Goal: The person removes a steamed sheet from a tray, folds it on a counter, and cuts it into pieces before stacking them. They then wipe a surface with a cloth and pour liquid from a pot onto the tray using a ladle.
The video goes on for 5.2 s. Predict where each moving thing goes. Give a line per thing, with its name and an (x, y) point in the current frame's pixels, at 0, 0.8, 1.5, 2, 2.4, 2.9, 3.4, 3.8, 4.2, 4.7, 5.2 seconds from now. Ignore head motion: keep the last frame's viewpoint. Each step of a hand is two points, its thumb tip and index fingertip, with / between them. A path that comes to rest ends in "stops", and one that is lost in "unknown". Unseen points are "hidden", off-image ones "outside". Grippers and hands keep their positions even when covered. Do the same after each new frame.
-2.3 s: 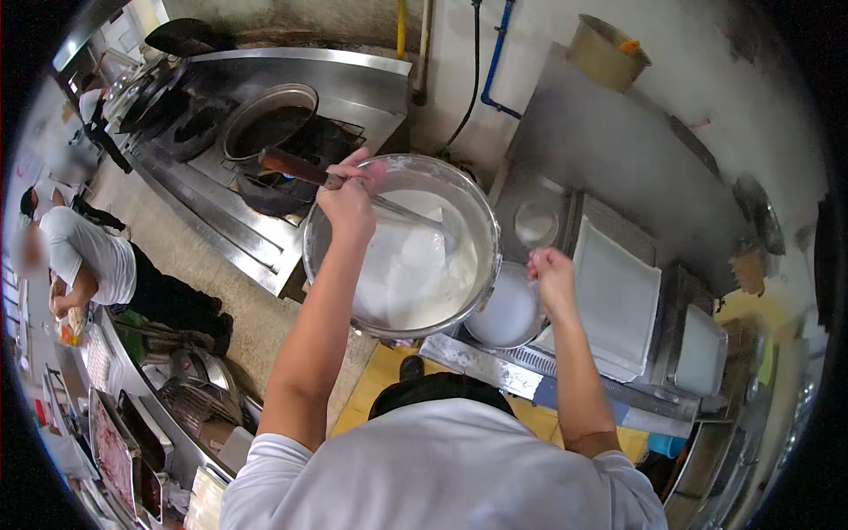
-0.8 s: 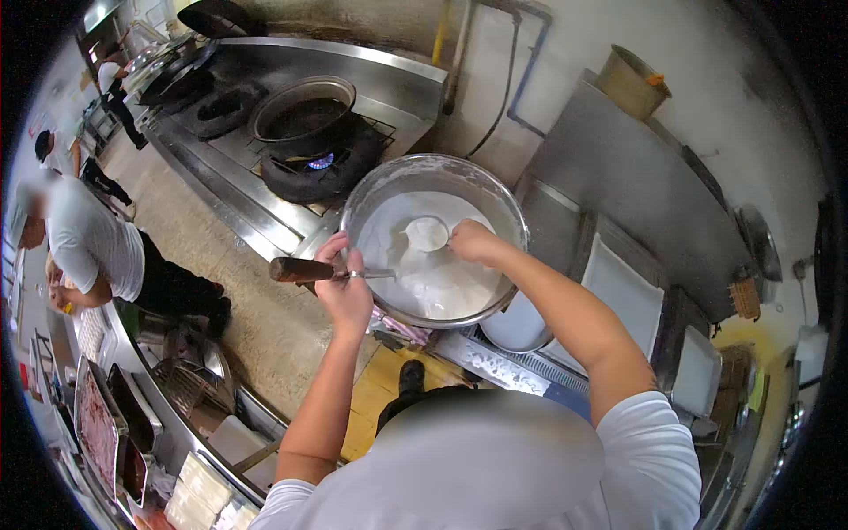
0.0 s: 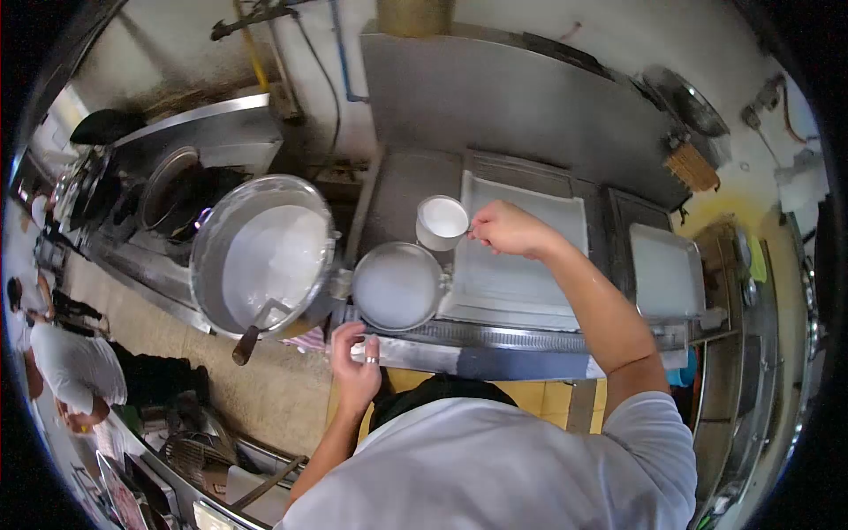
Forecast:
small steel cup ladle: (441, 221) (556, 236) (559, 259) (566, 217) (584, 211) (602, 231) (608, 233) (585, 224) (525, 175) (498, 161) (394, 271)
left hand: (373, 339)/(364, 329) (457, 323)/(454, 315) (425, 310)/(424, 303) (463, 300)/(461, 288) (518, 289)/(493, 264) (533, 228)/(506, 203) (572, 266)/(548, 228) (478, 248)/(455, 235) (412, 294)/(409, 291) (403, 303)/(398, 302) (395, 332)/(390, 318)
right hand: (476, 232)/(480, 243) (561, 255)/(561, 258) (566, 278)/(568, 281) (571, 242)/(571, 232) (587, 242)/(584, 224) (602, 271)/(600, 252) (609, 271)/(606, 255) (590, 258)/(584, 244) (539, 212)/(532, 199) (513, 196)/(509, 185) (406, 293)/(402, 291)

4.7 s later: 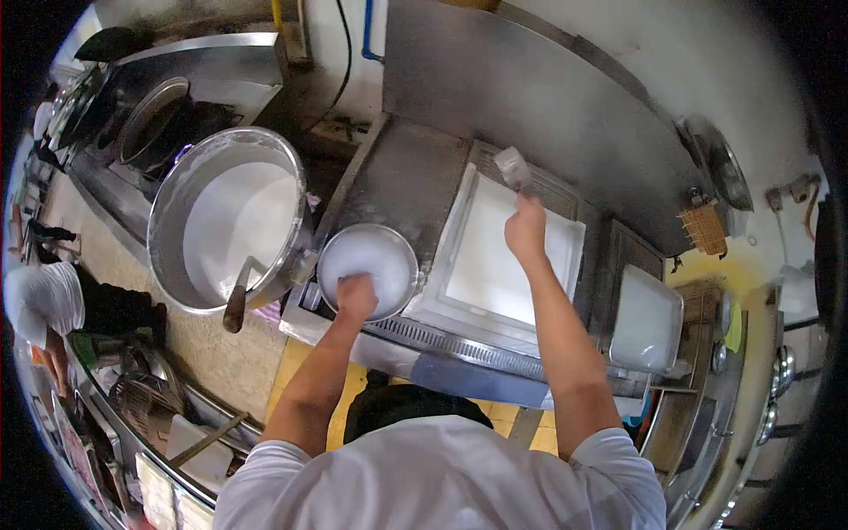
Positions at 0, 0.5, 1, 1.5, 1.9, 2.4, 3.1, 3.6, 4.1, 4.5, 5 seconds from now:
small steel cup ladle: (511, 167) (368, 255) (365, 263) stops
steel steamer lid: hidden hidden outside outside outside outside outside (417, 477) (577, 336) (563, 262) (521, 235)
crumpled off-white rag: hidden hidden outside outside outside outside outside (407, 507) (609, 325) (596, 242) (543, 213)
left hand: (370, 292)/(366, 289) (355, 325)/(352, 308) (359, 400)/(346, 390) (326, 493)/(310, 492) outside outside outside outside (500, 451)/(494, 440) (455, 371)/(449, 353) (420, 328)/(413, 313)
right hand: (518, 210)/(516, 197) (375, 282)/(372, 278) (370, 368)/(375, 353) (328, 488)/(333, 478) outside outside outside (433, 500)/(434, 496) (616, 332)/(624, 325) (601, 248)/(609, 244) (550, 218)/(562, 216)

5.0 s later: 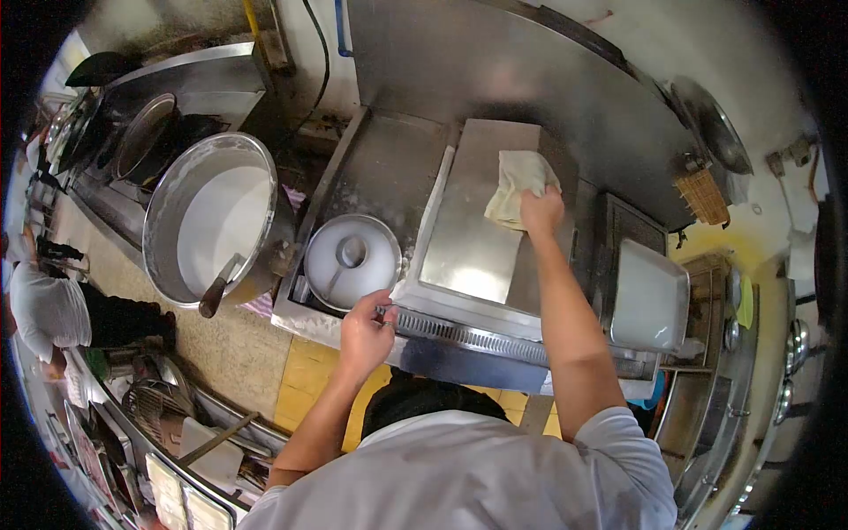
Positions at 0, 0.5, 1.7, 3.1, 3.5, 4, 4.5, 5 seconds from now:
left hand: (394, 310)/(387, 295) (393, 299)/(387, 283) (472, 403)/(460, 391) outside outside outside outside outside
right hand: (528, 191)/(542, 189) (521, 198)/(536, 194) (478, 386)/(475, 368) outside outside outside outside (372, 517)/(374, 517)

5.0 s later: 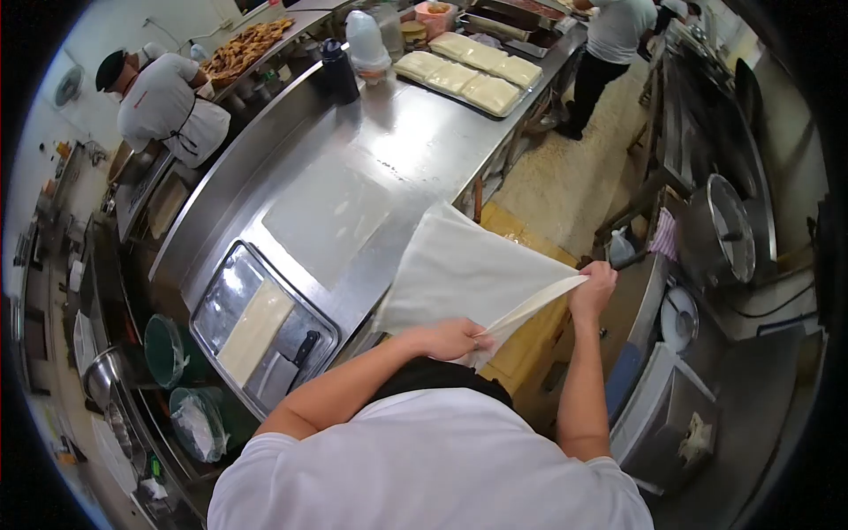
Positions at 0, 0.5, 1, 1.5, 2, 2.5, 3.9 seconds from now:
large white steaming cloth: (470, 281) (481, 317) (478, 455) outside outside outside outside
left hand: (491, 345)/(482, 349) (462, 279)/(480, 270) (515, 432)/(513, 458) outside outside outside outside
right hand: (582, 274)/(583, 276) (497, 381)/(502, 370) (477, 421)/(496, 409) outside outside outside outside

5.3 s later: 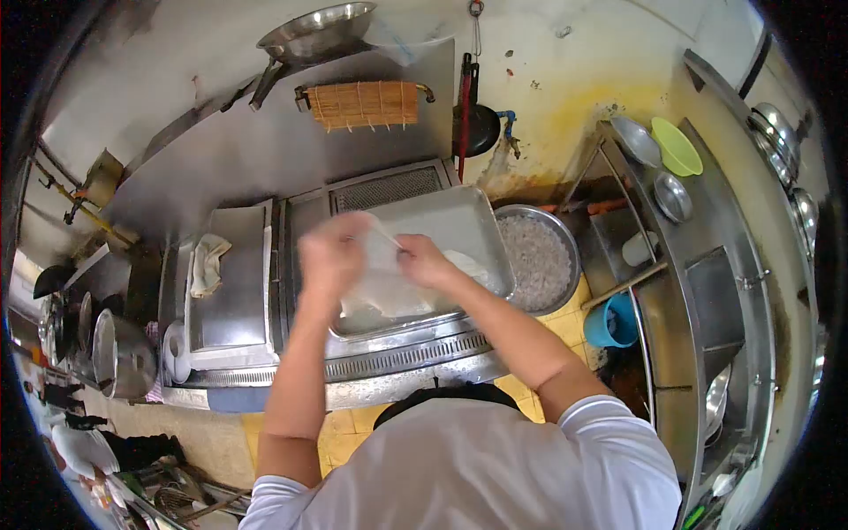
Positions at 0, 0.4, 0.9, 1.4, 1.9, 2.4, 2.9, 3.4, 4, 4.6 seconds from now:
large white steaming cloth: (391, 281) (399, 299) (404, 293) (381, 266) (373, 265) (360, 274) (406, 289) (395, 286) (395, 289) (382, 288)
left hand: (349, 234)/(353, 219) (367, 250)/(378, 234) (372, 311)/(365, 310) (332, 227)/(335, 212) (292, 246)/(294, 225) (271, 253)/(272, 234) (376, 286)/(372, 284) (325, 266)/(330, 246) (306, 292)/(299, 294) (420, 246)/(417, 243)
right hand: (405, 254)/(399, 246) (390, 252)/(381, 246) (462, 285)/(462, 281) (431, 259)/(423, 256) (447, 255)/(443, 252) (443, 263)/(439, 257) (444, 265)/(441, 261) (456, 255)/(448, 252) (487, 250)/(487, 249) (439, 201)/(430, 198)

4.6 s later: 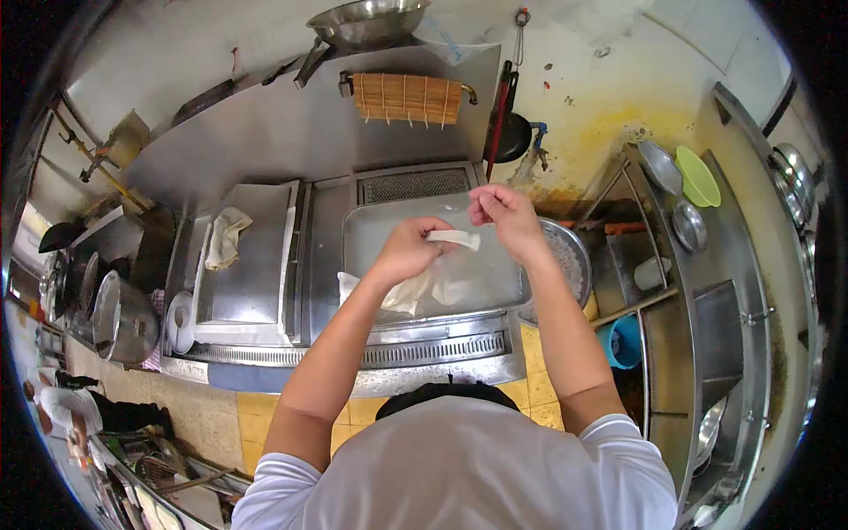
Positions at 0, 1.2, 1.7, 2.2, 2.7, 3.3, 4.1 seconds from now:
large white steaming cloth: (413, 278) (405, 258) (414, 284) (422, 290) (398, 267) (430, 295) (403, 283)
left hand: (456, 242)/(452, 238) (387, 192)/(383, 187) (352, 259)/(348, 257) (428, 243)/(427, 240) (334, 209)/(334, 205) (408, 258)/(414, 251) (336, 254)/(339, 245)
right hand: (479, 200)/(470, 196) (460, 254)/(458, 256) (482, 273)/(485, 270) (437, 242)/(428, 242) (470, 267)/(469, 266) (436, 253)/(433, 247) (475, 281)/(475, 278)

